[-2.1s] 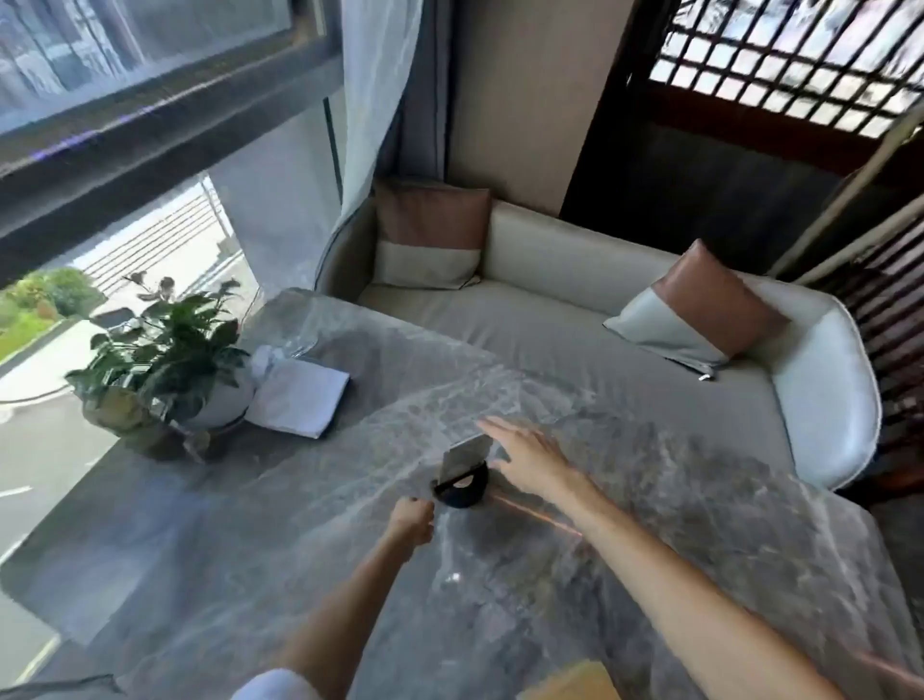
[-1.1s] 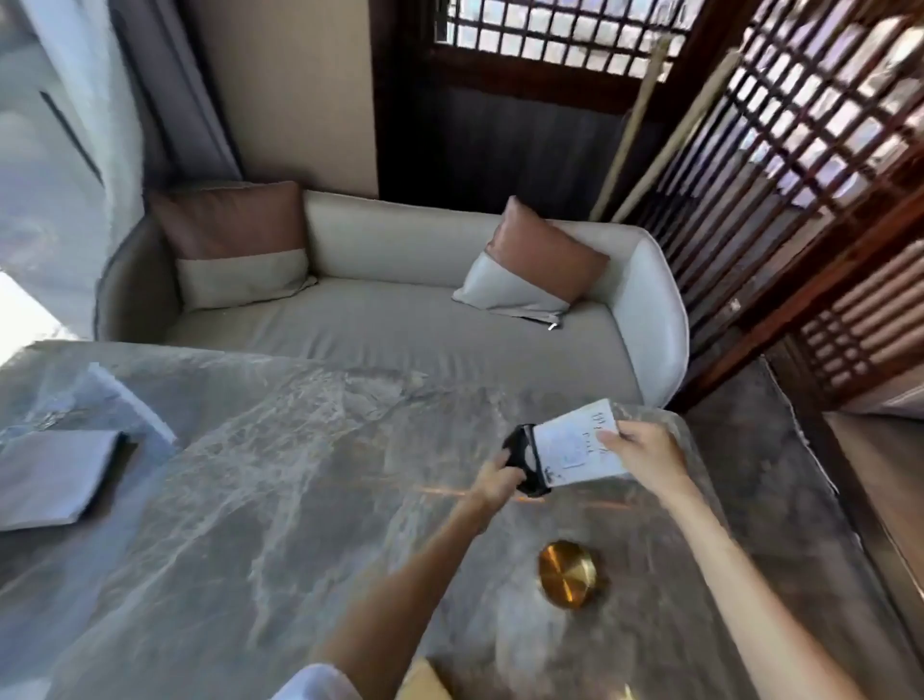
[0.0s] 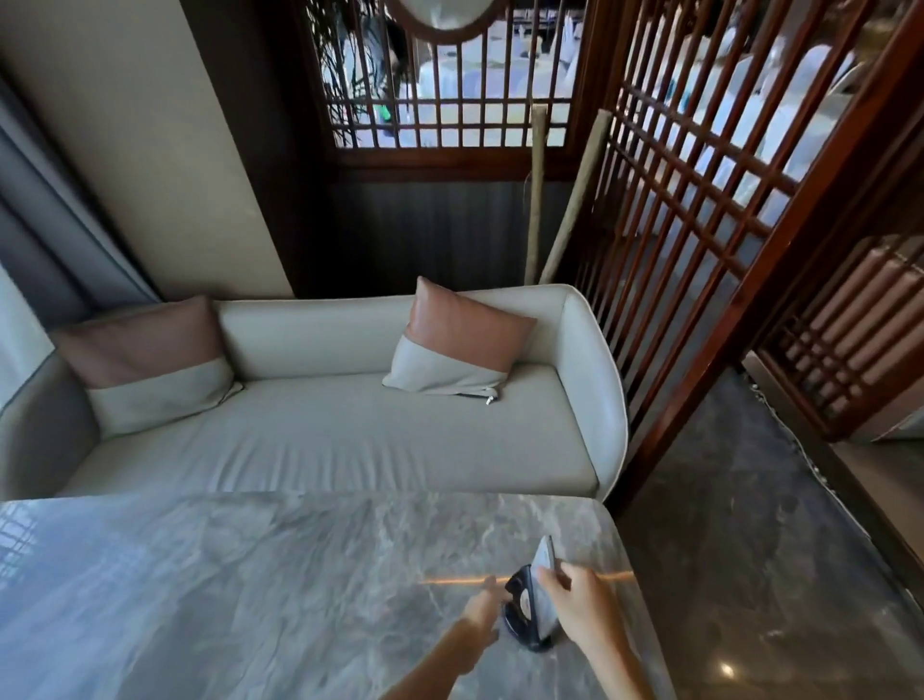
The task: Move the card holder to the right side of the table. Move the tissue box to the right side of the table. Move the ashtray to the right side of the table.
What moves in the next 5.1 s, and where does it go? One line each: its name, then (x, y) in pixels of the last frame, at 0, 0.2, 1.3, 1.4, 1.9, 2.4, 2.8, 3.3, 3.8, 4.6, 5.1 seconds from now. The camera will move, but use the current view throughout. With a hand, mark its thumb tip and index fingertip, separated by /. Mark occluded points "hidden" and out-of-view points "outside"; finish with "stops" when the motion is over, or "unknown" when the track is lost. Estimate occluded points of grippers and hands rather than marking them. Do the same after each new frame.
left hand: (512, 587)/(514, 590) (470, 609)/(478, 595) outside outside outside outside outside outside outside outside outside
right hand: (536, 569)/(547, 596) (532, 567)/(551, 541) outside outside outside outside outside outside outside outside outside

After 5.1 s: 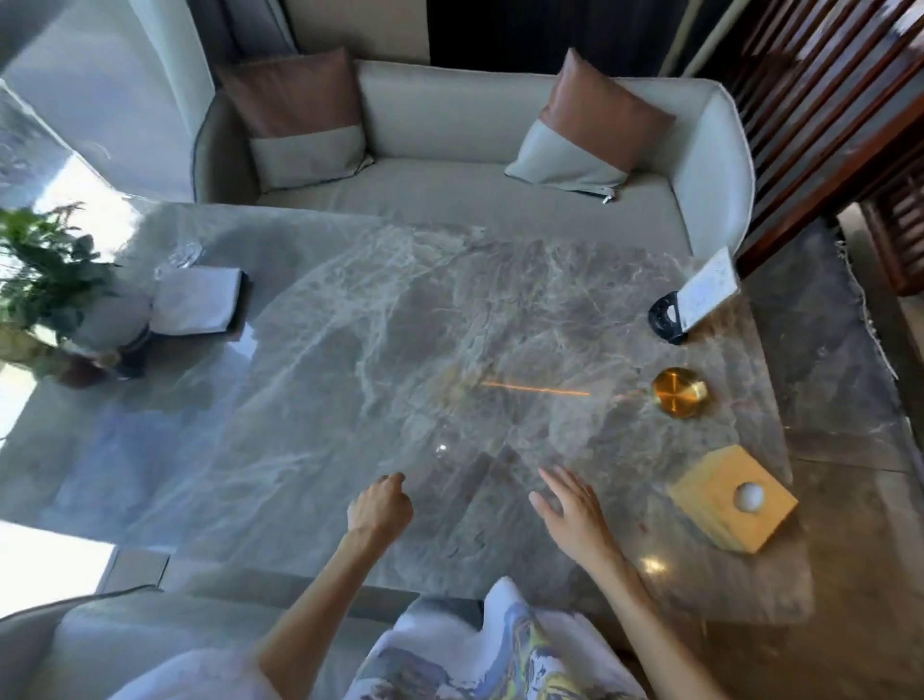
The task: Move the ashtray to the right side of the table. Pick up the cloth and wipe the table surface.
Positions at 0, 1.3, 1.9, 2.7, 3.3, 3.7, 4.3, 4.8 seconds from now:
folded white cloth: (195, 299) (202, 292) (194, 287) (200, 293) (201, 289) (208, 293) (197, 274) (310, 341)
left hand: (394, 495)/(403, 479) (174, 313)/(177, 325) (173, 293)/(168, 295) (174, 310)/(167, 326) (171, 302)/(174, 302) (174, 304)/(182, 314) (175, 285)/(176, 270) (289, 371)/(311, 354)
right hand: (532, 497)/(538, 472) (187, 301)/(191, 290) (185, 270)/(205, 292) (181, 283)/(197, 283) (188, 284)/(201, 287) (186, 287)/(198, 300) (200, 243)/(190, 279) (333, 320)/(306, 331)

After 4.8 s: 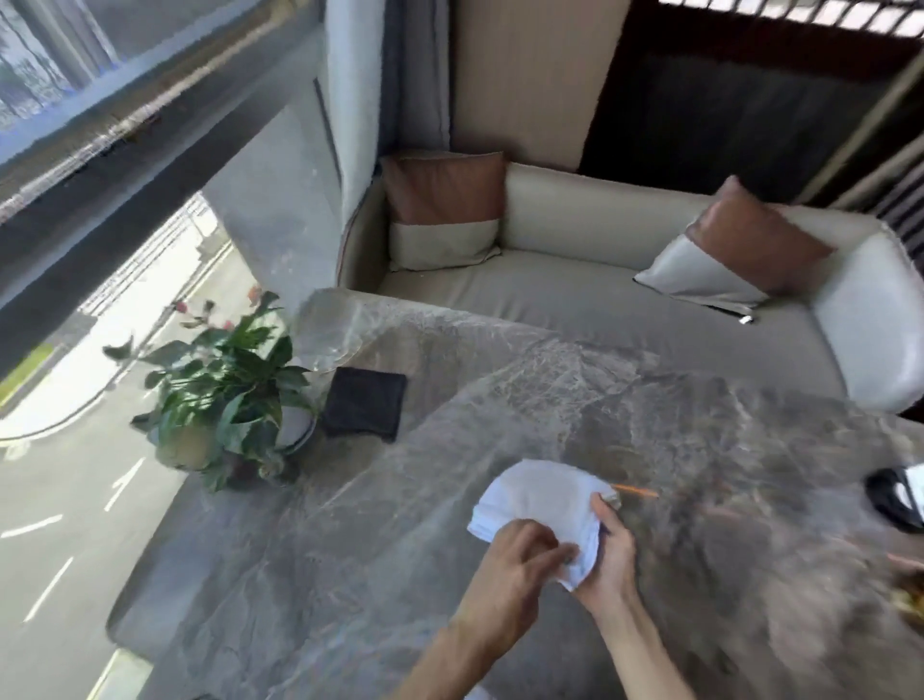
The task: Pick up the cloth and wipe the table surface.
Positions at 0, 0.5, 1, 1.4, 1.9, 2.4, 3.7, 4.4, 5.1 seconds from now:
folded white cloth: (541, 509) (788, 618) (708, 494) (665, 527) (625, 564) (612, 512) (615, 474) (685, 547) (612, 491)
left hand: (546, 567)/(579, 551) (589, 624)/(576, 584) (488, 533)/(472, 496) (488, 536)/(476, 495) stops
right hand: (586, 497)/(537, 496) (833, 609)/(781, 593) (688, 490)/(706, 475) (648, 539)/(644, 510) (596, 559)/(616, 530) (575, 503)/(592, 479) (597, 522)/(636, 477) (644, 528)/(649, 501) (630, 467)/(627, 461)

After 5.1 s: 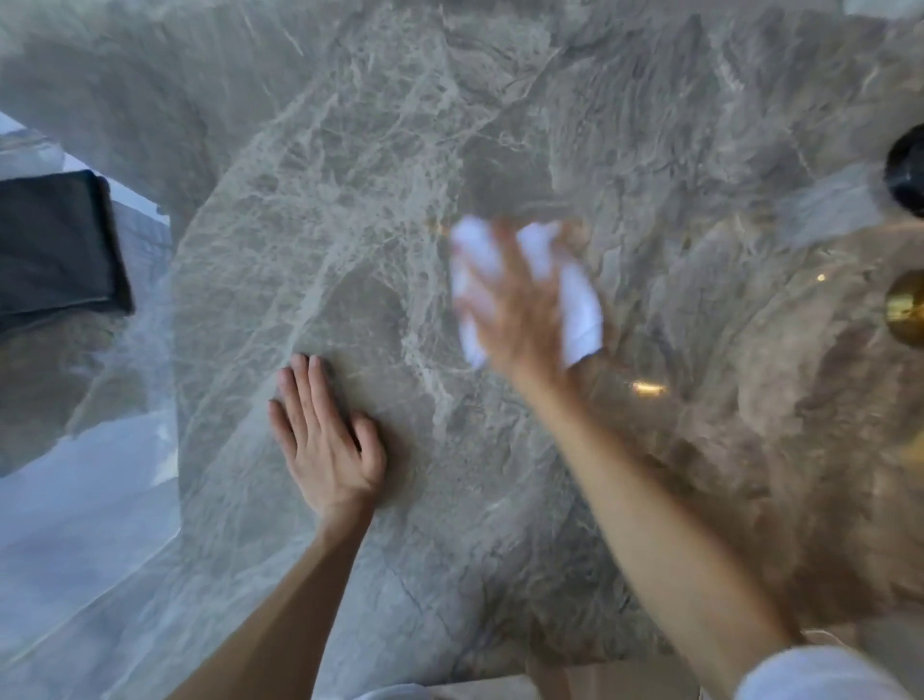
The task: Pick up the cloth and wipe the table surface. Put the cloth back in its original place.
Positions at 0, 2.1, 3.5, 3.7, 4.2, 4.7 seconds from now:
folded white cloth: (525, 293) (248, 633) outside (56, 227) (65, 231) (60, 234)
left hand: (353, 421)/(306, 365) outside outside outside outside outside
right hand: (553, 242)/(547, 233) outside outside (84, 306)/(46, 306) (94, 296)/(65, 283) (121, 353)/(94, 290)

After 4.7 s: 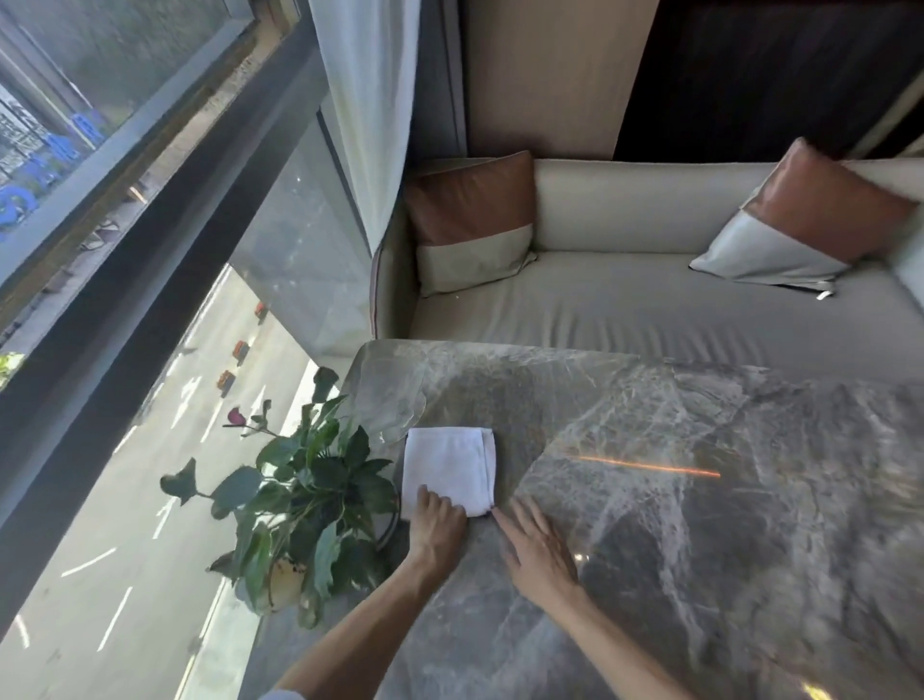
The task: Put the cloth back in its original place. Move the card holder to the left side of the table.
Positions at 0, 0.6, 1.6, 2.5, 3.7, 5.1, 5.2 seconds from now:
left hand: (451, 523)/(450, 517) outside/(703, 684) outside outside outside outside outside
right hand: (511, 546)/(500, 505) outside outside outside outside outside outside

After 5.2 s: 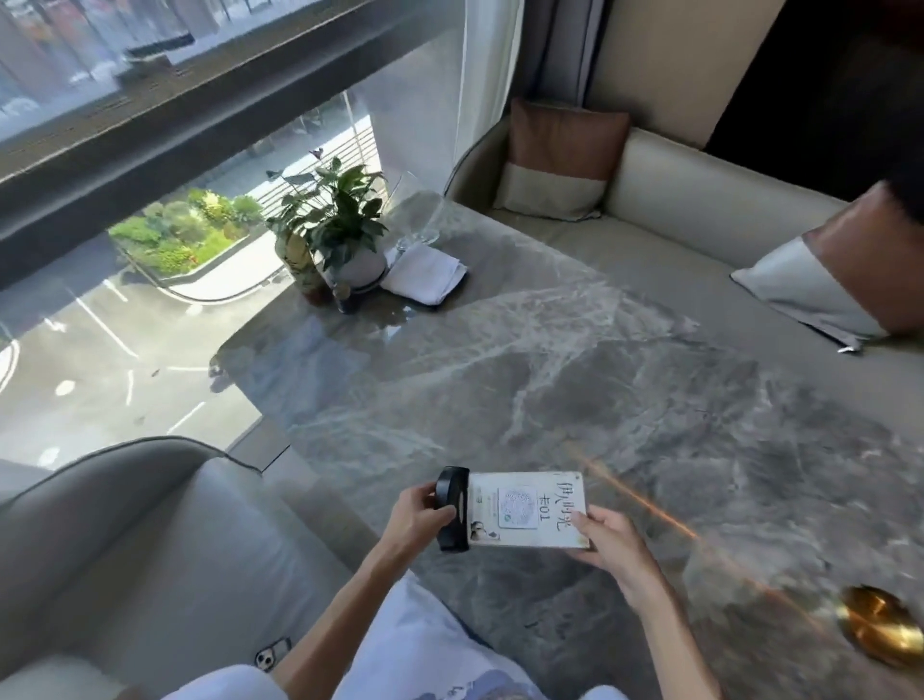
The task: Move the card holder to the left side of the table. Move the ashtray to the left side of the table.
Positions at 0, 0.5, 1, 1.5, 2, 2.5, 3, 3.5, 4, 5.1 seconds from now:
card holder with black base: (514, 509) (366, 359) (301, 320) (315, 334) stops
round gold ashtray: (881, 623) (881, 623) (881, 623) (881, 623) (881, 623) (881, 623) (881, 623) (881, 623) (881, 623) (733, 558)
left hand: (450, 521)/(460, 508) (324, 380)/(322, 385) (274, 294)/(289, 296) (278, 310)/(281, 320) (286, 306)/(291, 315) (290, 352)/(290, 347) (424, 423)/(431, 409) (567, 546)/(572, 530) (784, 588)/(778, 584) (718, 555)/(714, 539)
right hand: (572, 518)/(559, 516) (379, 326)/(377, 331) (297, 279)/(281, 283) (320, 317)/(318, 328) (329, 309)/(325, 322) (370, 329)/(360, 336) (494, 492)/(511, 484) (700, 675)/(705, 659) outside (773, 597)/(782, 576)

